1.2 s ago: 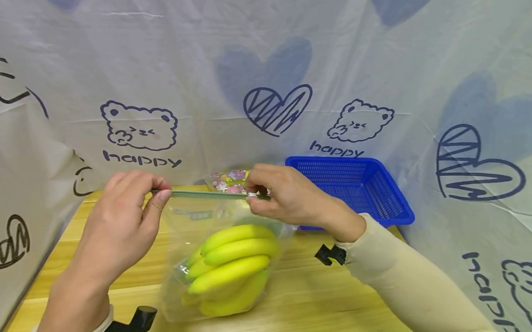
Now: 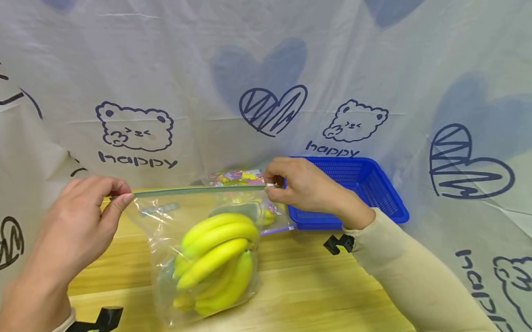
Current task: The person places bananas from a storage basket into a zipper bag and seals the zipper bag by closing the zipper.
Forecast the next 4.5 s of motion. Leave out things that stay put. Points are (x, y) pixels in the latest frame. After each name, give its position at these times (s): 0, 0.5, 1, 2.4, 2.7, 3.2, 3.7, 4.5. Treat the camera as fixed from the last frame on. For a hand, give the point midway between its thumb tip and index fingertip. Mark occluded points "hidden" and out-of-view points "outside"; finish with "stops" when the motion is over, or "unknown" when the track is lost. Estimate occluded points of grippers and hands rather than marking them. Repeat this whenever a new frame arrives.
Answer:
clear zipper bag with green cartoon print, holding bananas: (206, 255) (194, 253) (175, 244) (165, 246) (165, 233) (159, 259) (161, 265) (163, 247)
left hand: (135, 194) (118, 190) (96, 182) (115, 225) (115, 209) (127, 272) (188, 263) (187, 247)
right hand: (270, 187) (258, 186) (239, 179) (227, 230) (227, 218) (231, 266) (233, 277) (250, 217)

